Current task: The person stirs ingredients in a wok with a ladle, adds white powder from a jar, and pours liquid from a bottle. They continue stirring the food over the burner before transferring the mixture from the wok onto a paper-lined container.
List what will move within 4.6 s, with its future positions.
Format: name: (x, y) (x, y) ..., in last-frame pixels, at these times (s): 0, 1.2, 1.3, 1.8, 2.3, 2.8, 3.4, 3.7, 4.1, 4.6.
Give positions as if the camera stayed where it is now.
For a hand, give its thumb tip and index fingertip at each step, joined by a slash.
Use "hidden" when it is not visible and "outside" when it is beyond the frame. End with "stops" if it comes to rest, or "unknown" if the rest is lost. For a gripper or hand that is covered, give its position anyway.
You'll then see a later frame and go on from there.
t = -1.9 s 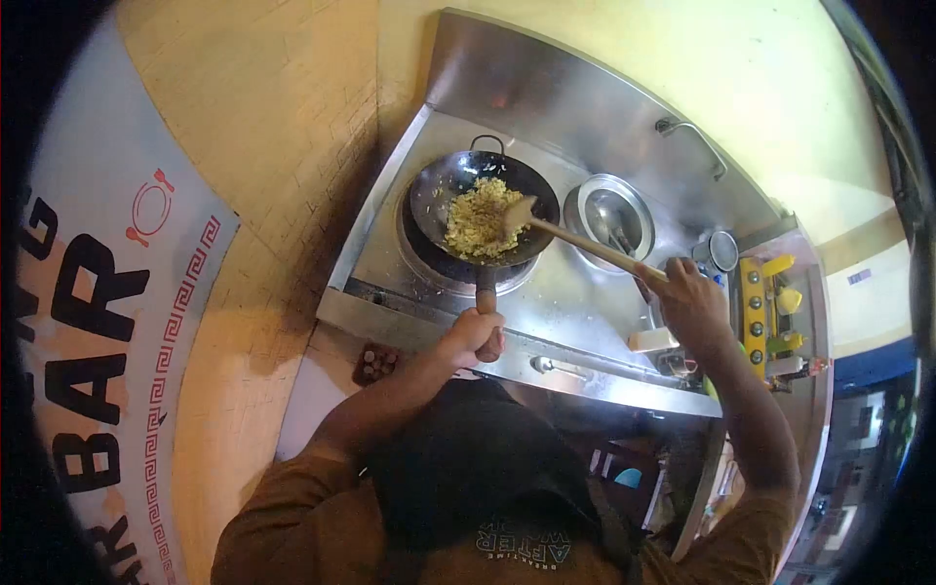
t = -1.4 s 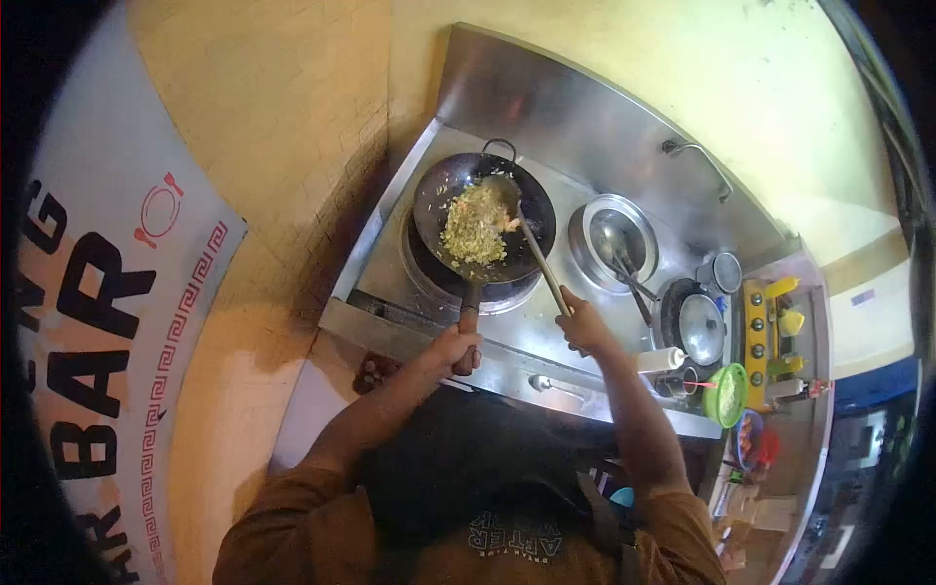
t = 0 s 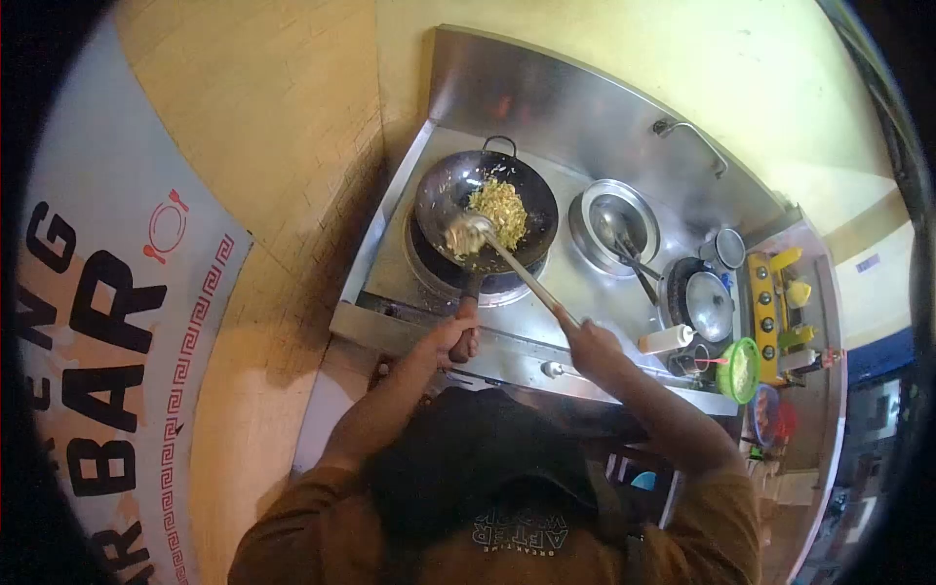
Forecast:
black wok with wooden handle: (486, 214) (485, 214) (485, 214) (488, 229) (485, 220) (482, 222) (486, 234) (486, 219) (485, 210) (485, 210)
long-handled metal ladle: (521, 272) (555, 269) (552, 235) (558, 262) (573, 255) (540, 278) (557, 259) (564, 247) (530, 237) (560, 241)
left hand: (485, 323)/(482, 329) (477, 319)/(476, 325) (476, 318)/(477, 324) (514, 339)/(511, 344) (501, 326)/(495, 331) (496, 333)/(492, 337) (516, 350)/(513, 353) (488, 325)/(489, 330) (462, 389)/(460, 393) (443, 373)/(437, 369)
right hand: (576, 334)/(562, 302) (615, 335)/(605, 301) (601, 316)/(595, 283) (620, 328)/(600, 295) (643, 308)/(617, 274) (607, 347)/(586, 309) (632, 326)/(609, 293) (628, 306)/(609, 273) (581, 286)/(565, 253) (627, 291)/(600, 259)

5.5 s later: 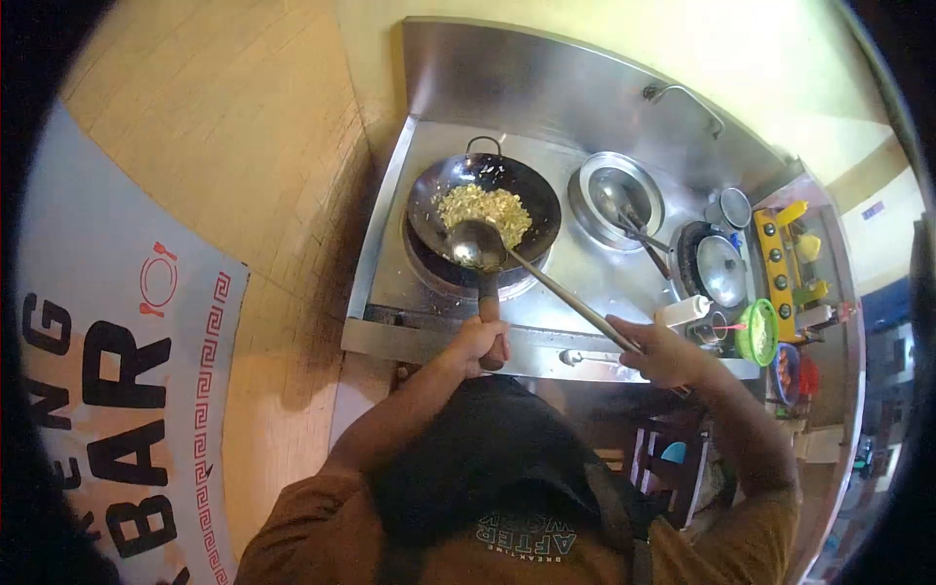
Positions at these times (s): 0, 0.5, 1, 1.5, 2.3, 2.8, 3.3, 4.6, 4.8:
long-handled metal ladle: (553, 287) (534, 278) (535, 287) (564, 245) (521, 259) (580, 246) (511, 240) (551, 260) (568, 272)
left hand: (510, 324)/(505, 327) (508, 337)/(505, 342) (502, 331)/(500, 338) (499, 329)/(495, 331) (490, 327)/(485, 329) (502, 326)/(498, 329) (490, 325)/(485, 326) (519, 343)/(515, 349) (503, 327)/(499, 332)
right hand: (632, 350)/(614, 311) (587, 356)/(574, 314) (585, 350)/(570, 313) (626, 300)/(605, 267) (576, 315)/(556, 276) (652, 287)/(622, 259) (553, 299)/(550, 275) (618, 332)/(600, 291) (638, 338)/(623, 298)

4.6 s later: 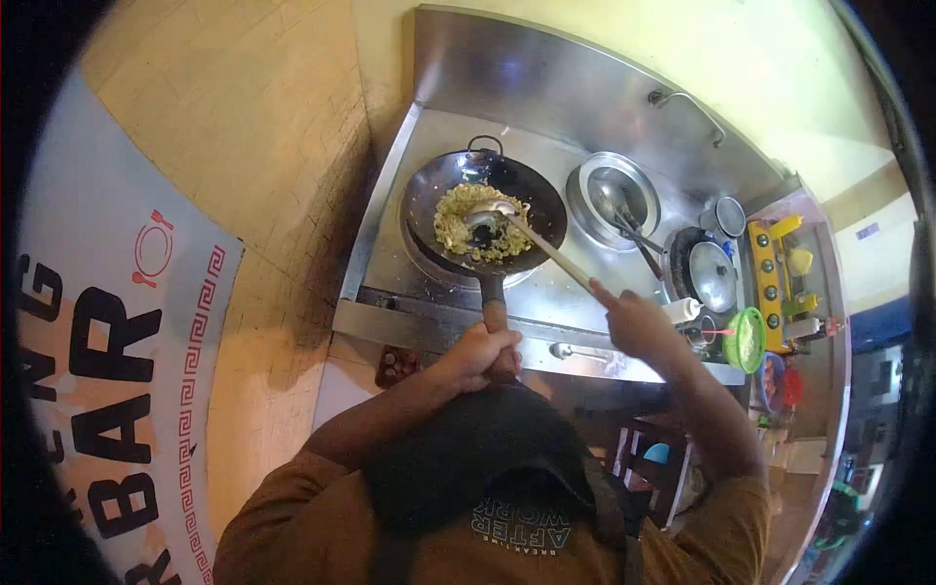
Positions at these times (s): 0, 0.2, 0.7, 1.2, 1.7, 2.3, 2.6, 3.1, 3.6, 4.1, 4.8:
black wok with wooden handle: (486, 214) (482, 205) (481, 199) (493, 213) (516, 211) (481, 198) (480, 214) (479, 199) (479, 195) (477, 205) (477, 197)
long-handled metal ladle: (550, 250) (567, 263) (508, 202) (555, 248) (527, 260) (503, 244) (559, 239) (554, 221) (504, 221) (515, 256) (554, 225)
left hand: (514, 331)/(510, 337) (498, 314)/(494, 319) (487, 315)/(481, 316) (501, 317)/(493, 325) (497, 311)/(491, 319) (493, 315)/(490, 319) (522, 324)/(518, 330) (485, 315)/(482, 316) (485, 317)/(479, 315) (500, 324)/(497, 327) (487, 316)/(482, 317)
right hand: (612, 326)/(597, 284) (633, 331)/(619, 292) (549, 282)/(542, 247) (602, 315)/(584, 277) (537, 310)/(537, 294) (549, 307)/(536, 268) (638, 302)/(613, 270) (582, 293)/(582, 254) (555, 283)/(541, 245) (571, 327)/(555, 284) (583, 301)/(583, 267)

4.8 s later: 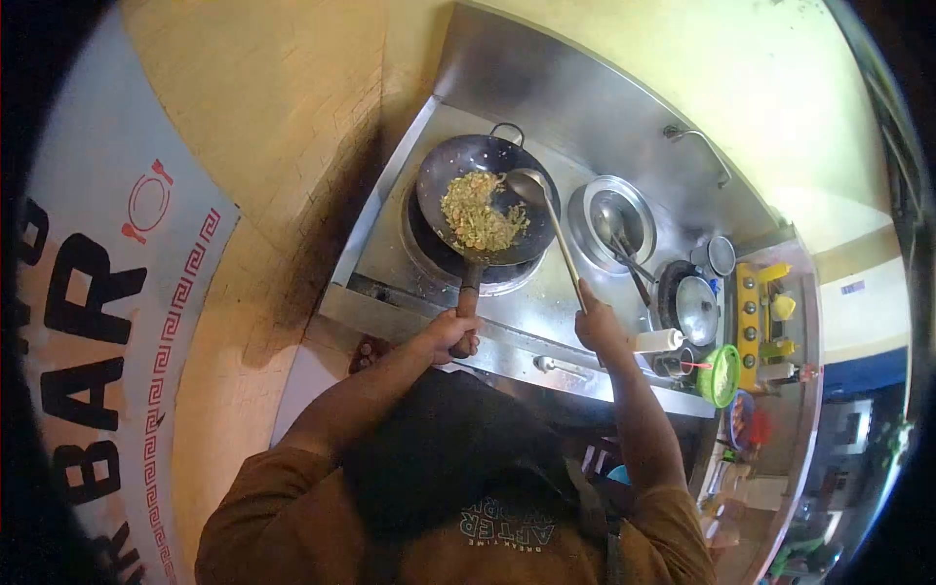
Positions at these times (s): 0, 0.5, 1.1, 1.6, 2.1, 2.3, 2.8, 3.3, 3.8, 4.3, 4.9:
black wok with wooden handle: (488, 202) (488, 201) (489, 200) (491, 205) (488, 206) (489, 203) (489, 201) (489, 207) (488, 197) (487, 198) (492, 222)
long-handled metal ladle: (560, 241) (563, 279) (522, 279) (497, 241) (557, 273) (523, 277) (513, 262) (562, 294) (569, 235) (550, 213) (561, 269)
left hand: (482, 322)/(476, 322) (479, 322)/(472, 320) (474, 320)/(467, 325) (484, 322)/(479, 329) (485, 324)/(480, 326) (480, 324)/(473, 323) (471, 320)/(466, 320) (491, 322)/(484, 329) (471, 270)/(465, 262) (508, 279)/(493, 264) (511, 336)/(505, 344)
right hand: (579, 319)/(582, 286) (604, 353)/(602, 315) (564, 354)/(555, 310) (544, 322)/(536, 279) (600, 354)/(597, 314) (569, 351)/(563, 308) (551, 338)/(544, 293) (621, 374)/(611, 334) (584, 356)/(596, 312) (570, 301)/(573, 259) (607, 340)/(597, 305)

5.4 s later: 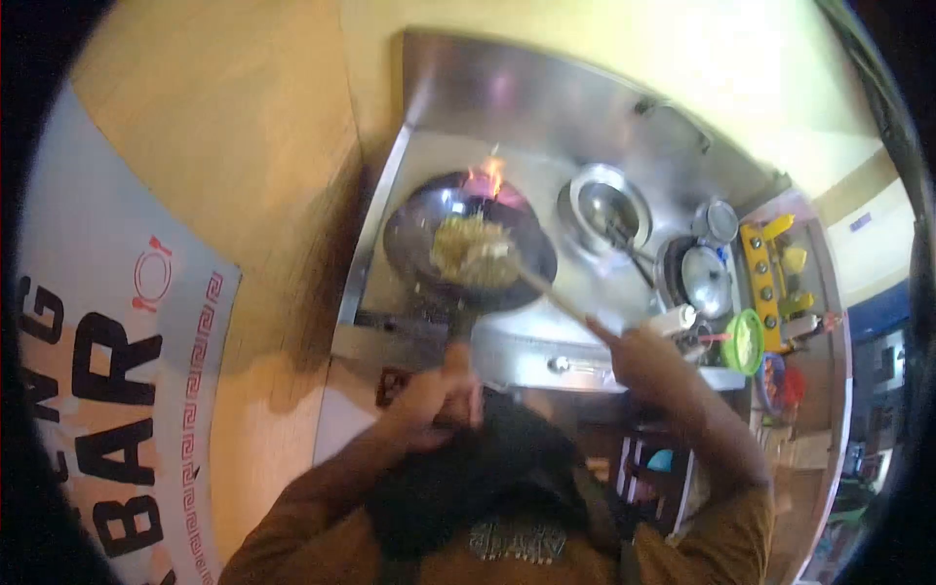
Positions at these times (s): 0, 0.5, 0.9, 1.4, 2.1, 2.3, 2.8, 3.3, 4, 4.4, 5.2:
black wok with wooden handle: (469, 252) (474, 220) (472, 213) (472, 213) (472, 213) (473, 213) (484, 261) (473, 222) (471, 220) (475, 230) (473, 213)
long-handled metal ladle: (548, 290) (570, 266) (548, 228) (532, 223) (542, 273) (519, 233) (545, 294) (534, 294) (490, 232) (559, 259) (526, 260)
left hand: (475, 375)/(474, 386) (459, 330)/(461, 334) (477, 413)/(475, 401) (501, 392)/(486, 386) (468, 379)/(474, 382) (482, 325)/(485, 332) (489, 378)/(488, 389) (476, 333)/(474, 336) (487, 336)/(483, 340) (497, 340)/(492, 345) (443, 416)/(450, 418)
right hand: (620, 355)/(595, 316) (638, 320)/(612, 287) (568, 286)/(568, 258) (585, 272)/(568, 242) (593, 326)/(574, 292) (558, 293)/(549, 266) (606, 364)/(587, 325) (588, 363)/(574, 323) (522, 302)/(517, 266) (622, 310)/(601, 280) (588, 312)/(569, 279)

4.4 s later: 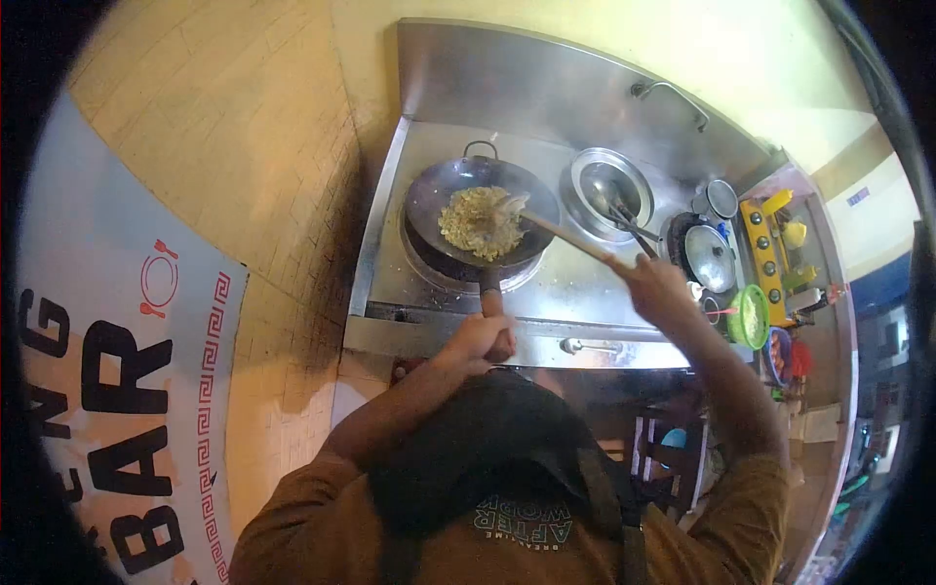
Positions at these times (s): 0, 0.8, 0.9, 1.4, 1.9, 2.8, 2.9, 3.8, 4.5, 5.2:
black wok with wooden handle: (483, 215) (478, 199) (478, 199) (478, 199) (478, 199) (554, 246) (602, 270) (787, 496) (784, 481) (788, 478)
long-handled metal ladle: (569, 238) (535, 241) (542, 224) (519, 199) (507, 220) (695, 374) (738, 411) (784, 535) (762, 539) (771, 533)
left hand: (513, 322)/(508, 326) (462, 401)/(468, 403) (462, 398)/(463, 403) (459, 368)/(470, 371) (498, 381)/(496, 377) (535, 433)/(526, 436) (563, 464)/(556, 465) (733, 531)/(735, 524) (742, 530)/(744, 525) (744, 534)/(746, 528)
right hand: (634, 285)/(611, 257) (599, 290)/(579, 258) (596, 279)/(577, 247) (568, 260)/(554, 229) (563, 271)/(548, 236) (666, 452)/(681, 417) (696, 482)/(715, 453) (749, 568)/(763, 562) (730, 579)/(744, 569) (742, 571)/(756, 561)

